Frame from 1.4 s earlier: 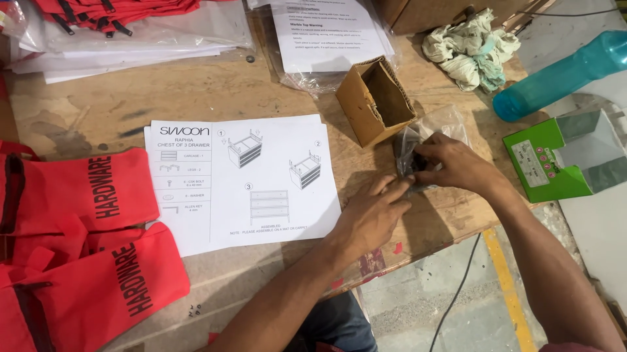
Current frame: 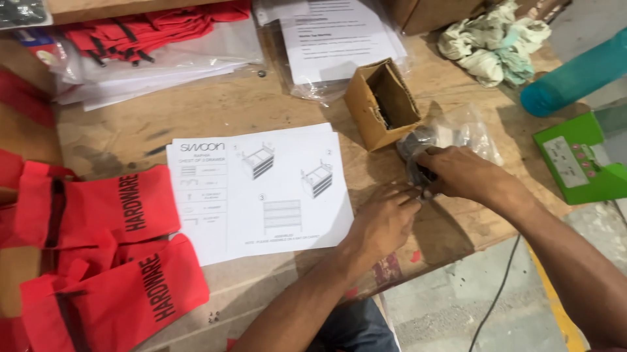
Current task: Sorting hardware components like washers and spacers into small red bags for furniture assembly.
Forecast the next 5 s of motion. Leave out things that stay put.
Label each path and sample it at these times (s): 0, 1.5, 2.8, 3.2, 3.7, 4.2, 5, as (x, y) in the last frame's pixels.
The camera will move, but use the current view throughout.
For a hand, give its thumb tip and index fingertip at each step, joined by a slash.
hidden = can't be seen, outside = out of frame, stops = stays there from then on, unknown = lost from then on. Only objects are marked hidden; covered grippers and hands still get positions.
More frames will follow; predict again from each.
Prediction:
right hand: (431, 186)/(424, 169) (425, 190)/(418, 172) (405, 169)/(398, 162) (393, 171)/(370, 153) (430, 172)/(416, 152) (422, 169)/(412, 155) (390, 171)/(377, 153)

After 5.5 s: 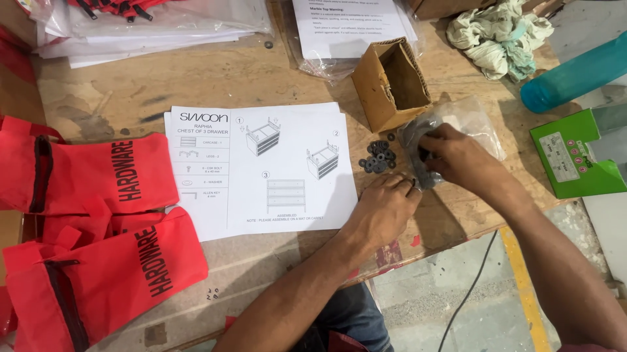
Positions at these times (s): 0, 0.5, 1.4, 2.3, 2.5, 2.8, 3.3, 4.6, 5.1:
clear plastic bag of washers: (451, 135) (451, 136) (445, 139) (457, 123) stops
left hand: (401, 200)/(414, 186) (405, 201)/(416, 191) (401, 186)/(399, 187) (331, 139)/(357, 135) (314, 136)/(349, 134) (292, 135)/(351, 132) (237, 134)/(318, 107) (241, 139)/(314, 113) (226, 136)/(298, 103)
right hand: (430, 165)/(418, 142) (426, 158)/(423, 149) (428, 162)/(432, 132) (409, 194)/(408, 182) (410, 195)/(412, 191) (391, 172)/(391, 165) (375, 163)/(373, 147) (379, 156)/(377, 159) (346, 158)/(340, 149)

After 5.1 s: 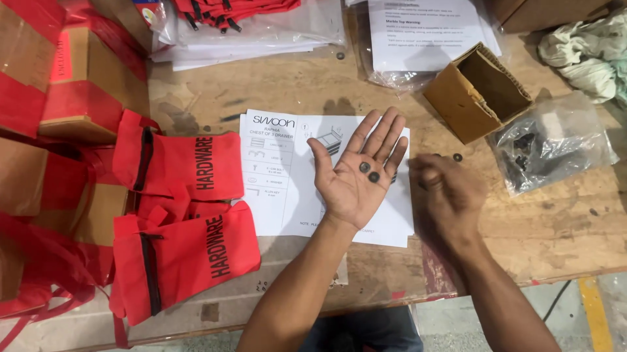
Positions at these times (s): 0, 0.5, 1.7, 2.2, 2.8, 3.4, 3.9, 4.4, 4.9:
left hand: (306, 139)/(378, 112) (306, 138)/(381, 109) (303, 145)/(380, 118) (306, 142)/(383, 116) (308, 143)/(387, 118) (305, 144)/(384, 118) (307, 145)/(384, 117) (307, 146)/(384, 120) (312, 145)/(389, 122)
right hand: (420, 170)/(415, 161) (450, 159)/(451, 147) (431, 148)/(429, 138) (436, 171)/(440, 155) (413, 169)/(414, 158) (442, 160)/(439, 147) (438, 170)/(434, 157) (451, 152)/(448, 143) (442, 154)/(440, 146)

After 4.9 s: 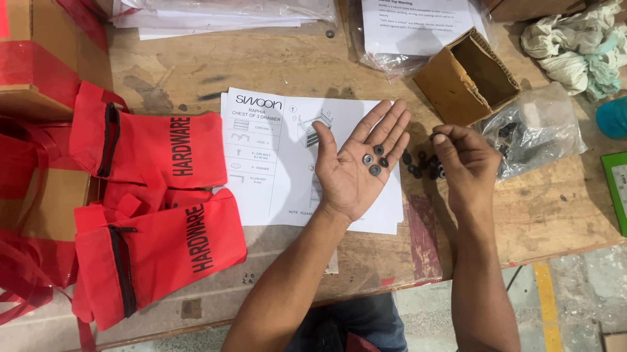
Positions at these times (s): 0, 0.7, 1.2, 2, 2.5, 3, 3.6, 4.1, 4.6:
right hand: (438, 138)/(436, 130) (436, 138)/(436, 124) (432, 147)/(433, 130) (426, 140)/(424, 124) (402, 167)/(409, 157) (418, 143)/(420, 144) (437, 156)/(434, 142) (416, 167)/(418, 155) (403, 151)/(402, 139)

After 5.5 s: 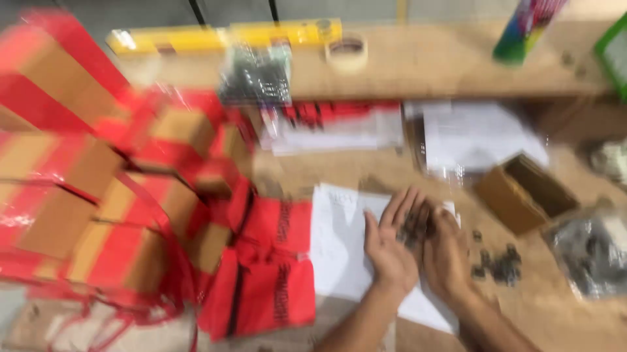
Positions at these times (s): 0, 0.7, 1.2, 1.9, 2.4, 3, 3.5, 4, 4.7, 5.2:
red HARDWARE zip pouch: (263, 291) (263, 291) (263, 291) (265, 286) (366, 268) (384, 277) (381, 284) (372, 268) (347, 230) (314, 134)
handful of black washers: (409, 235) (401, 240) (397, 243) (389, 254) (415, 235) hidden hidden hidden hidden hidden
left hand: (362, 212)/(403, 191) (412, 215)/(409, 192) (337, 306)/(325, 291) (245, 315)/(245, 300) (350, 263)/(367, 255) (376, 273)/(391, 263) (397, 279)/(401, 270) (349, 279)/(363, 258) (332, 242)/(337, 226) (335, 251)/(342, 242)
right hand: (441, 211)/(425, 202) (401, 233)/(394, 234) (405, 221)/(383, 229) (389, 243)/(375, 240) (417, 229)/(404, 221) (409, 265)/(393, 262) (397, 284)/(384, 279) (384, 262)/(374, 262) (358, 235)/(357, 217) (320, 135)/(322, 133)

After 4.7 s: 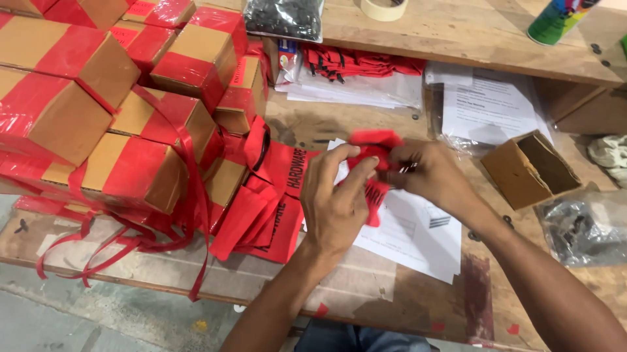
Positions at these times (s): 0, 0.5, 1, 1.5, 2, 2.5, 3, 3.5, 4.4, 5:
red HARDWARE zip pouch: (370, 174) (343, 75) (356, 98) stops
few black washers: hidden hidden hidden hidden hidden hidden (443, 215) (442, 213) (418, 209) (423, 211)
left hand: (360, 179)/(373, 161) (355, 193)/(366, 183) (362, 201)/(373, 193) (386, 208)/(400, 202) (441, 200)/(444, 192) (420, 186)/(447, 195) (413, 185)/(453, 205) (414, 187)/(454, 206) (401, 181)/(436, 189) (386, 176)/(439, 186)
right hand: (383, 179)/(384, 162) (352, 75)/(354, 75) (414, 100)/(417, 89) (509, 224)/(510, 218) (497, 214)/(500, 207) (491, 239)/(490, 228) (468, 230)/(467, 213) (497, 244)/(495, 230) (484, 241)/(486, 230) (477, 225)/(475, 210)

